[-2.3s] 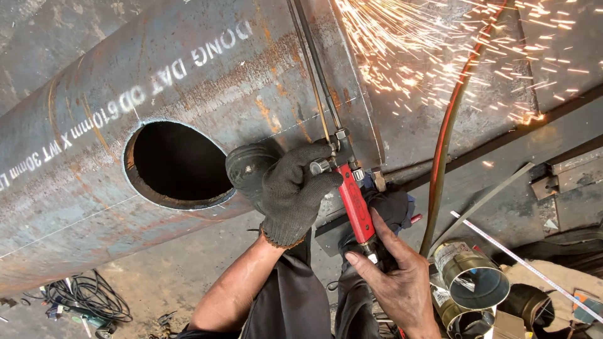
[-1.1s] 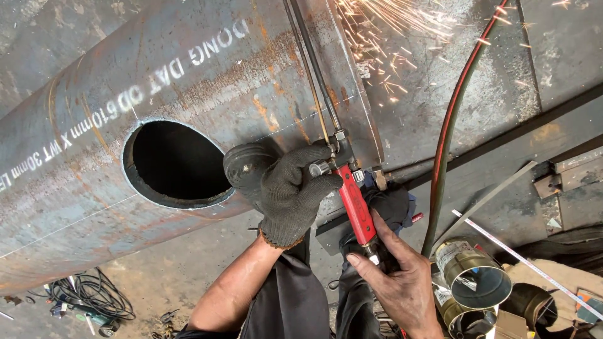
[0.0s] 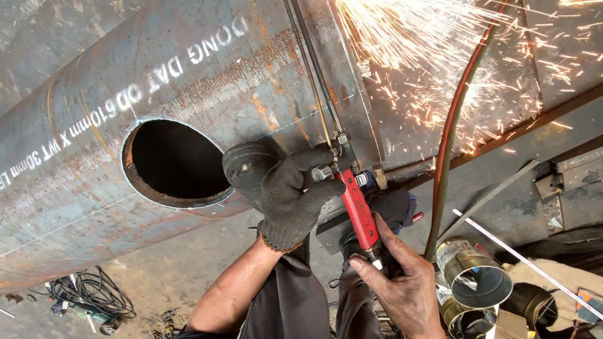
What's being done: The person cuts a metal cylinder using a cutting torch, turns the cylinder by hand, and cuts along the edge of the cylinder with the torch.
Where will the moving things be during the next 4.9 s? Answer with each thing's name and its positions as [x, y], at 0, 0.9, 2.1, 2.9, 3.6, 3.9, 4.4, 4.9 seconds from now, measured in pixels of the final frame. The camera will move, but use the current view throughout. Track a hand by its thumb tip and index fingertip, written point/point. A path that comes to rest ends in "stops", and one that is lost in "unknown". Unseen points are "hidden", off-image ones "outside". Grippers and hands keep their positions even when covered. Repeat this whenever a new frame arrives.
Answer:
cutting torch with red handle: [349, 183] [351, 186] [353, 191] [352, 194] [352, 195] [353, 196] [354, 200] [355, 201]
left hand: [340, 186]/[329, 159] [343, 190]/[331, 163] [342, 197]/[331, 168] [343, 201]/[332, 171] [343, 206]/[333, 175] [343, 208]/[334, 176] [344, 210]/[335, 179] [344, 212]/[337, 182]
right hand: [354, 263]/[377, 216] [356, 266]/[379, 219] [356, 272]/[381, 225] [356, 274]/[380, 227] [357, 276]/[381, 230] [357, 278]/[381, 232] stops

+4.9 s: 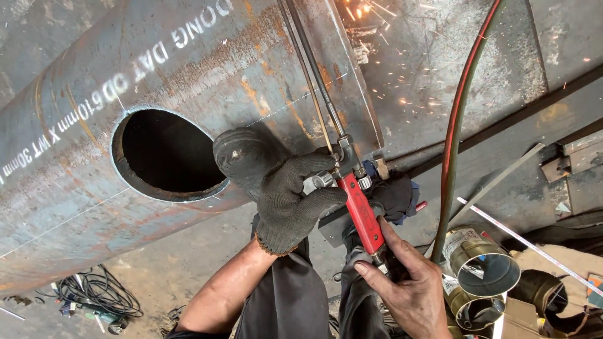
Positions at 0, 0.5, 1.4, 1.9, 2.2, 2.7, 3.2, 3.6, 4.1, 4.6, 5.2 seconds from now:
cutting torch with red handle: [351, 185] [352, 187] [353, 191] [354, 194] [355, 195] [355, 197] [355, 198] [356, 200] [358, 201] stops
left hand: [340, 196]/[331, 164] [342, 200]/[332, 166] [345, 207]/[335, 172] [345, 210]/[335, 176] [346, 210]/[336, 177] [347, 214]/[336, 179] [346, 216]/[337, 182] [348, 218]/[339, 183] [349, 220]/[340, 185] [350, 221]/[341, 187] [352, 224]/[343, 189]
right hand: [359, 268]/[382, 221] [360, 271]/[384, 223] [363, 275]/[384, 227] [363, 277]/[386, 230] [363, 278]/[385, 231] [363, 280]/[385, 233] [365, 281]/[386, 234] [366, 281]/[386, 234] stops

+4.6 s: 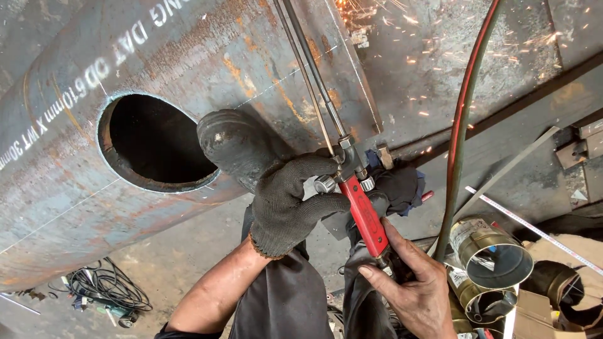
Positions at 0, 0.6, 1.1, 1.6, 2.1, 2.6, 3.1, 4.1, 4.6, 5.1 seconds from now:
cutting torch with red handle: [352, 186] [353, 189] [354, 190] [355, 192] [356, 193] [357, 195] [357, 196] [358, 199] stops
left hand: [342, 205]/[331, 167] [344, 207]/[333, 170] [345, 209]/[334, 171] [350, 212]/[337, 174] [351, 214]/[339, 174] [350, 215]/[337, 175] [351, 217]/[339, 177] [350, 221]/[342, 183] stops
right hand: [363, 272]/[385, 223] [364, 274]/[384, 224] [365, 275]/[385, 224] [366, 277]/[386, 226] [367, 277]/[387, 228] [368, 278]/[387, 230] [368, 279]/[388, 230] [369, 282]/[389, 234] stops

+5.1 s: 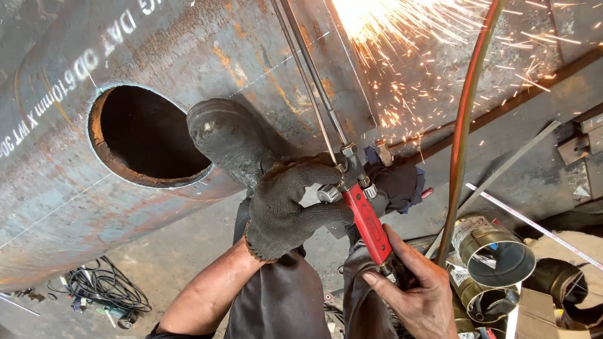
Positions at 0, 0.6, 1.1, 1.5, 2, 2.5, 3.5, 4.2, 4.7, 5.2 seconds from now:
cutting torch with red handle: [354, 192] [355, 195] [356, 196] [358, 197] [359, 198] [359, 200] [361, 203] [362, 206] stops
left hand: [347, 214]/[336, 174] [349, 219]/[340, 176] [352, 224]/[342, 179] [354, 225]/[342, 181] [352, 224]/[342, 182] [354, 226]/[344, 184] [355, 229]/[347, 189] [355, 230]/[349, 190] [356, 234]/[349, 193] [357, 237]/[350, 196]
right hand: [367, 276]/[386, 228] [369, 278]/[387, 230] [370, 279]/[389, 231] [372, 281]/[391, 232] [373, 282]/[392, 234] [374, 283]/[393, 236] [374, 285]/[393, 239] stops

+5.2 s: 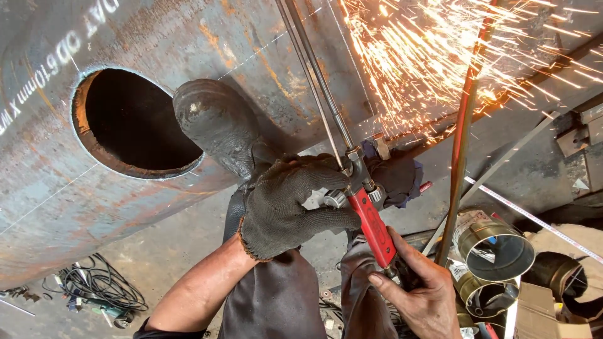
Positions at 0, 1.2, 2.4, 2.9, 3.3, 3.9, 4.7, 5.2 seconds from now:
cutting torch with red handle: [358, 196] [360, 199] [363, 203] [363, 204] [363, 205] [364, 208] [366, 211] [367, 212]
left hand: [351, 222]/[344, 178] [352, 228]/[346, 182] [354, 233]/[349, 187] [357, 237]/[353, 193] [355, 237]/[352, 191] [356, 237]/[353, 195] [358, 241]/[355, 198] [361, 241]/[355, 198]
right hand: [372, 278]/[390, 231] [373, 282]/[391, 235] [376, 283]/[394, 238] [378, 285]/[395, 238] [378, 285]/[396, 240] [378, 289]/[396, 241] stops

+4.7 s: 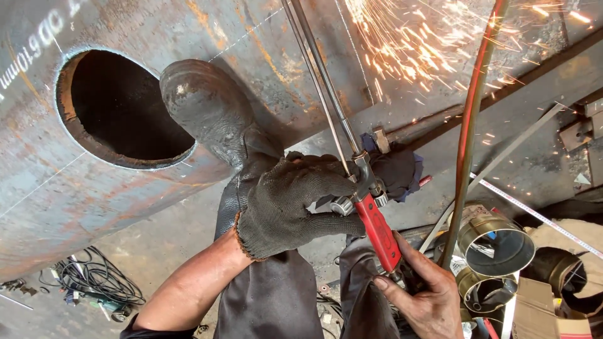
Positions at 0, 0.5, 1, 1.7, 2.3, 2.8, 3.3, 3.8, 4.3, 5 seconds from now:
cutting torch with red handle: [364, 201] [365, 202] [366, 203] [368, 204] [368, 206] [369, 207] [369, 209] stops
left hand: [355, 230]/[352, 184] [358, 231]/[352, 185] [359, 232]/[359, 187] [360, 234]/[352, 192] [362, 236]/[357, 198] [363, 237]/[360, 199] [365, 238]/[362, 199] [363, 239]/[361, 200] [361, 242]/[355, 200] [365, 246]/[362, 205]
right hand: [378, 282]/[397, 235] [379, 282]/[398, 237] [379, 283]/[397, 237] [380, 284]/[399, 239] [380, 287]/[399, 240] [381, 287]/[398, 242] [382, 288]/[398, 243] stops

